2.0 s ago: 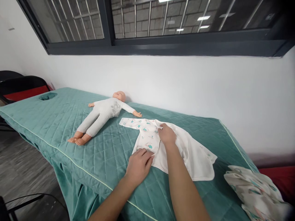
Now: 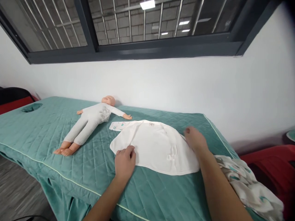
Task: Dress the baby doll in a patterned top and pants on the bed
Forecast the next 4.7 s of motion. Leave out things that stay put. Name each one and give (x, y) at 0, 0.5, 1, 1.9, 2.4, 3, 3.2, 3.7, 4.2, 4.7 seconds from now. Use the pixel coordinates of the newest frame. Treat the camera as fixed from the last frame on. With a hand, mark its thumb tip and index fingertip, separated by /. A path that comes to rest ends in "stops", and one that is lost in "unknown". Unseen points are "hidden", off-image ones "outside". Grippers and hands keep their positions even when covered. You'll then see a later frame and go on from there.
baby doll with white cloth body: (94, 115) (94, 115) (94, 115) (90, 113) (94, 112) (151, 131) (158, 136) (159, 136) (159, 138) (167, 143)
white patterned baby top: (152, 146) (149, 146) (153, 145) (178, 150) (178, 150) (178, 150) (178, 150) (148, 150) (146, 150) (151, 148)
left hand: (131, 150)/(134, 148) (132, 151)/(133, 149) (135, 155)/(139, 152) (79, 117)/(83, 117) (76, 116)/(85, 117) (133, 139)/(138, 133) (146, 143)/(146, 136) (136, 128)/(138, 128) (132, 127)/(133, 128) (126, 124)/(128, 125)
right hand: (182, 130)/(182, 128) (187, 135)/(191, 139) (186, 131)/(186, 128) (110, 99)/(118, 98) (99, 98)/(112, 95) (157, 109)/(167, 106) (162, 114)/(167, 112) (160, 108)/(163, 108) (135, 123)/(136, 119) (140, 124)/(142, 120)

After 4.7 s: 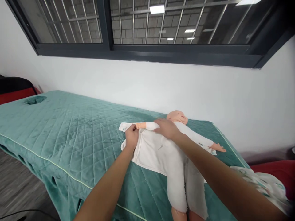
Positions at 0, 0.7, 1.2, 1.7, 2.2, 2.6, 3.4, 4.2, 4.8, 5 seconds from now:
baby doll with white cloth body: (180, 150) (180, 148) (177, 148) (179, 147) (176, 146) (169, 144) (167, 148) stops
white patterned baby top: (153, 152) (153, 152) (151, 149) (146, 148) (142, 146) (140, 138) (148, 135) (154, 138) (158, 142) (157, 144)
left hand: (138, 127)/(140, 128) (139, 127)/(141, 128) (141, 127)/(143, 129) (137, 129)/(135, 128) (149, 130)/(147, 130) (164, 123)/(163, 126) (165, 167)/(170, 161) (149, 164)/(152, 160) (147, 160)/(151, 157) (145, 161)/(149, 155)
right hand: (153, 128)/(154, 124) (150, 129)/(154, 128) (167, 122)/(166, 119) (197, 137)/(196, 139) (192, 134)/(191, 130) (182, 133)/(183, 128) (180, 136)/(180, 129) (171, 125)/(171, 122) (163, 122)/(161, 118) (160, 121)/(162, 121)

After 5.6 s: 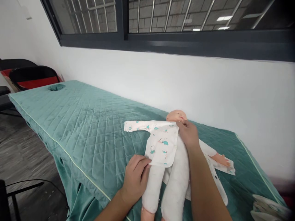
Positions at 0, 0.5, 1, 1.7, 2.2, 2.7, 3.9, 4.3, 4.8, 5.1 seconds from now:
baby doll with white cloth body: (171, 156) (171, 156) (171, 153) (161, 146) (156, 145) (157, 146) (158, 147) (158, 147) (161, 149) (163, 151)
white patterned baby top: (163, 144) (162, 144) (167, 147) (192, 175) (190, 168) (195, 168) (203, 176) (203, 176) (202, 170) (189, 164)
left hand: (148, 165)/(152, 161) (147, 167)/(152, 167) (154, 147)/(157, 146) (206, 151)/(208, 146) (192, 144)/(196, 140) (191, 147)/(191, 144) (193, 151)/(191, 147) (190, 151)/(191, 146) unknown
right hand: (178, 123)/(180, 127) (175, 123)/(178, 122) (219, 148)/(215, 147) (211, 157)/(207, 159) (222, 158)/(226, 164) (242, 155)/(230, 158) (242, 157)/(229, 153) (232, 158)/(227, 154) (210, 167)/(205, 147) (202, 171)/(197, 147)

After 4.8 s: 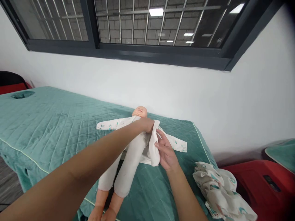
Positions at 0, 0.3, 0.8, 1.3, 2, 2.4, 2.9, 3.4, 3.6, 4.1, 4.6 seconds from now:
white patterned baby top: (152, 146) (148, 145) (143, 137) (139, 137) (133, 132) (130, 136) (131, 135) (130, 137) (131, 137) (128, 137) (131, 136)
right hand: (155, 142)/(156, 129) (150, 145)/(150, 130) (150, 151)/(145, 133) (138, 156)/(143, 148) (124, 148)/(127, 154) (141, 168)/(144, 157) (143, 159)/(145, 152) (147, 165)/(151, 159) (149, 164)/(152, 159) (142, 140)/(144, 135) (138, 116)/(140, 118)

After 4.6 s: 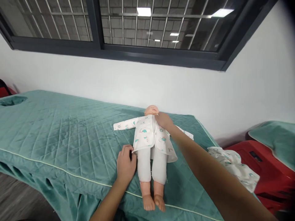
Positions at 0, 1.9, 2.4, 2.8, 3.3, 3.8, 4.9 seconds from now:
baby doll with white cloth body: (152, 137) (156, 128) (160, 133) stops
white patterned baby top: (152, 133) (154, 128) (156, 126) (155, 127) stops
white patterned baby pants: (234, 165) (234, 165) (234, 165) (234, 165) (234, 165) (222, 172) hidden
left hand: (133, 153)/(135, 151) (142, 121)/(142, 120) (148, 139)/(149, 133) (132, 130)/(132, 131) (127, 138)/(127, 141) (143, 160)/(142, 158) unknown
right hand: (154, 115)/(156, 117) (169, 128)/(167, 126) (165, 145)/(164, 138) (175, 140)/(174, 144) (192, 160)/(191, 156) (226, 179)/(224, 175) unknown

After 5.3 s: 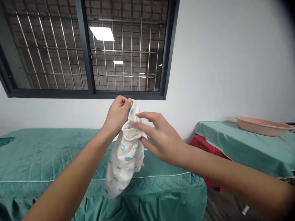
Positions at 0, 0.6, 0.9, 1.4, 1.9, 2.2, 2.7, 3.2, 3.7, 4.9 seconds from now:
white patterned baby pants: (125, 150) (135, 140) (135, 150) (149, 162) (129, 163) (139, 162) (143, 171) (134, 161) (131, 160) (136, 174)
left hand: (131, 99)/(128, 105) (125, 100)/(122, 106) (131, 114)/(127, 110) (135, 133)/(134, 137) (137, 138)/(137, 136) (134, 135)/(136, 133) (144, 165)/(149, 153) (136, 142)/(141, 140) (131, 133)/(136, 132) (140, 157)/(139, 158)
right hand: (143, 135)/(132, 127) (134, 130)/(138, 124) (141, 124)/(144, 124) (143, 125)/(147, 123) (138, 128)/(141, 130) (138, 138)/(137, 140) (140, 133)/(138, 135) (137, 142)/(134, 142) (135, 148)/(131, 150) (144, 161)/(143, 160)

